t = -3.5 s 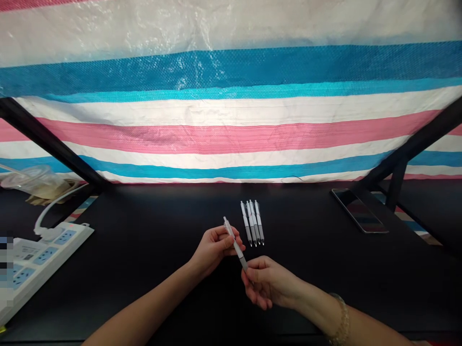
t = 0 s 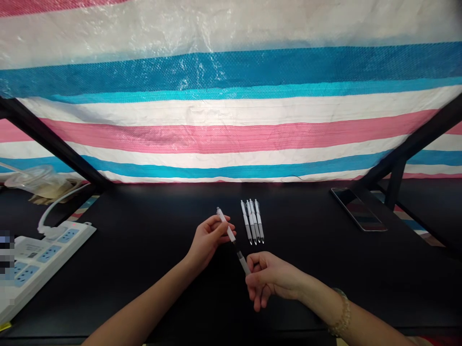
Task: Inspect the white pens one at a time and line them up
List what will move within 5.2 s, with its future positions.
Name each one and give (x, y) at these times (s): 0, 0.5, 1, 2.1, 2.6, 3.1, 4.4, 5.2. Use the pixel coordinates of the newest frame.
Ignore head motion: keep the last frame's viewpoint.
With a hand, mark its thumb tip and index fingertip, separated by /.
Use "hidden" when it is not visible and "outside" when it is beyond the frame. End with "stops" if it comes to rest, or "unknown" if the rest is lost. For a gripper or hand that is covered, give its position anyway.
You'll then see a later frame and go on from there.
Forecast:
white pen with grey grip: (235, 243) (237, 241) (237, 241) (237, 236) (239, 238) (237, 245) (234, 226) (238, 221)
white pen with grey grip: (246, 222) (246, 222) (246, 222) (246, 222) (246, 222) (246, 222) (247, 225) (258, 239)
left hand: (230, 222)/(230, 220) (234, 227)/(234, 226) (235, 227)/(235, 226) (235, 228)/(234, 226) (236, 228)/(237, 225) (237, 229)/(233, 213) (233, 238)/(240, 231) (233, 244)/(248, 232)
right hand: (245, 281)/(250, 273) (246, 252)/(239, 265) (244, 266)/(248, 266) (246, 258)/(242, 268) (247, 259)/(236, 265) (248, 267)/(236, 260) (251, 251)/(246, 255) (280, 223)/(277, 223)

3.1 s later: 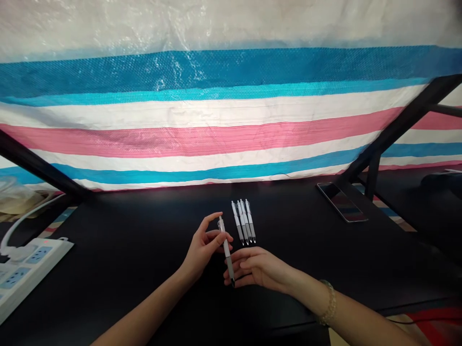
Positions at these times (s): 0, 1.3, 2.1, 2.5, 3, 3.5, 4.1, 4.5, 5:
white pen with grey grip: (227, 250) (223, 230) (227, 224) (222, 228) stops
white pen with grey grip: (238, 222) (238, 226) (249, 240) (243, 224) (230, 250) stops
left hand: (227, 233)/(222, 216) (224, 241)/(230, 234) (224, 247)/(239, 234) (229, 239)/(231, 223) (220, 228)/(221, 227) (223, 232)/(226, 232) (219, 228)/(222, 224) stops
right hand: (239, 270)/(227, 265) (242, 253)/(238, 257) (269, 223)/(266, 223) (257, 229)/(255, 229) (237, 261)/(233, 253) (233, 271)/(239, 281) (235, 263)/(234, 271) (235, 266)/(235, 269) (234, 279)/(244, 271)

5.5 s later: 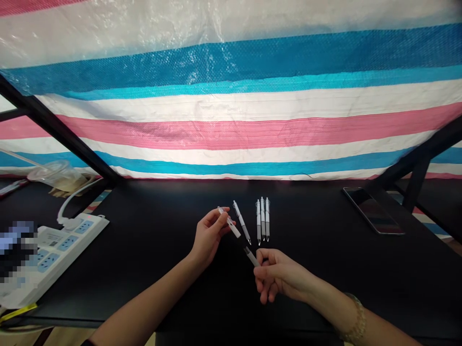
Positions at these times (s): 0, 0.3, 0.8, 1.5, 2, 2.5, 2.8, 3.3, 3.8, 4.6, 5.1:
white pen with grey grip: (242, 240) (237, 235) (244, 240) (243, 238) (242, 238) (243, 239) (244, 238) (242, 247) (242, 245) (238, 242) (235, 229)
left hand: (228, 213)/(229, 209) (215, 204)/(216, 202) (239, 224)/(239, 224) (235, 220)/(236, 222) (235, 220)/(235, 221) (238, 223)/(236, 226) (236, 221)/(238, 220) (241, 225)/(237, 215) (239, 223)/(233, 214) (234, 219)/(227, 212) (232, 213)/(223, 197)
right hand: (252, 271)/(260, 266) (253, 271)/(260, 265) (252, 261)/(260, 264) (253, 254)/(252, 260) (255, 247)/(252, 266) (256, 250)/(261, 273) (257, 245)/(248, 267) (257, 245)/(244, 260) (256, 249)/(244, 260) (256, 252)/(246, 260) (252, 258)/(253, 269)

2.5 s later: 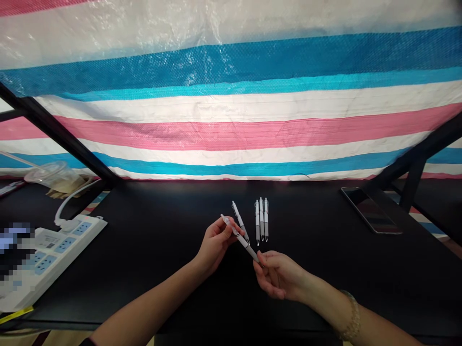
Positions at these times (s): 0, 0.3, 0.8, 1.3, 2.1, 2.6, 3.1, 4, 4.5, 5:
white pen with grey grip: (242, 239) (243, 238) (241, 248) (241, 245) (237, 242) (233, 230) (237, 228) (241, 219) stops
white pen with grey grip: (257, 221) (257, 221) (257, 221) (257, 221) (257, 221) (257, 221) (257, 219) (261, 220) (247, 242) (244, 240)
left hand: (236, 224)/(235, 227) (235, 222)/(237, 221) (240, 226)/(236, 216) (238, 223)/(232, 215) (232, 219)/(226, 213) (231, 213)/(222, 197) (238, 263)/(249, 222) (244, 228)/(242, 215) (238, 222)/(242, 222) (238, 224)/(241, 225)
right hand: (254, 251)/(259, 274) (256, 246)/(247, 267) (256, 246)/(243, 260) (255, 249)/(242, 261) (255, 252)/(244, 260) (250, 259)/(252, 270) (265, 248)/(251, 241) (282, 227)/(288, 232) (254, 258)/(244, 262) (251, 259)/(254, 276)

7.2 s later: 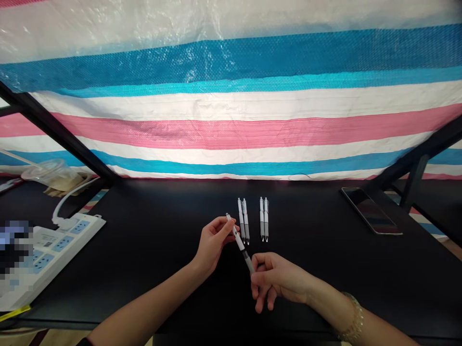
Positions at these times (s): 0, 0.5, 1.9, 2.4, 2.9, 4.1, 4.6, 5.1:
white pen with grey grip: (241, 245) (235, 241) (241, 245) (240, 244) (241, 243) (242, 248) (242, 249) (235, 232)
left hand: (234, 220)/(236, 223) (217, 207)/(219, 209) (233, 222)/(234, 226) (232, 222)/(234, 225) (235, 225)/(236, 227) (243, 228)/(237, 214) (243, 228)/(236, 217) (234, 215)/(227, 201)
right hand: (250, 279)/(254, 274) (252, 290)/(257, 279) (249, 271)/(252, 272) (251, 254)/(244, 269) (248, 268)/(250, 271) (253, 271)/(240, 269) (253, 269)/(240, 268) (252, 270)/(241, 272)

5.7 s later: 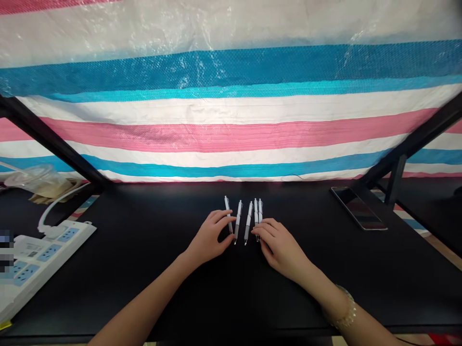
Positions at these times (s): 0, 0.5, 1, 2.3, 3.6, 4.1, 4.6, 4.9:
white pen with grey grip: (229, 215) (237, 220) (235, 217) stops
white pen with grey grip: (256, 217) (252, 218) (256, 217) (239, 238) (237, 244) stops
left hand: (233, 234)/(240, 220) (248, 251)/(254, 237) (246, 245)/(251, 235) (231, 221)/(237, 217) (231, 221)/(234, 223) stops
right hand: (262, 240)/(251, 237) (256, 244)/(248, 241) (256, 244)/(251, 247) (248, 253)/(238, 270) (246, 258)/(247, 266) (246, 258)/(248, 264) (246, 260)/(246, 272) (245, 270)/(253, 265)

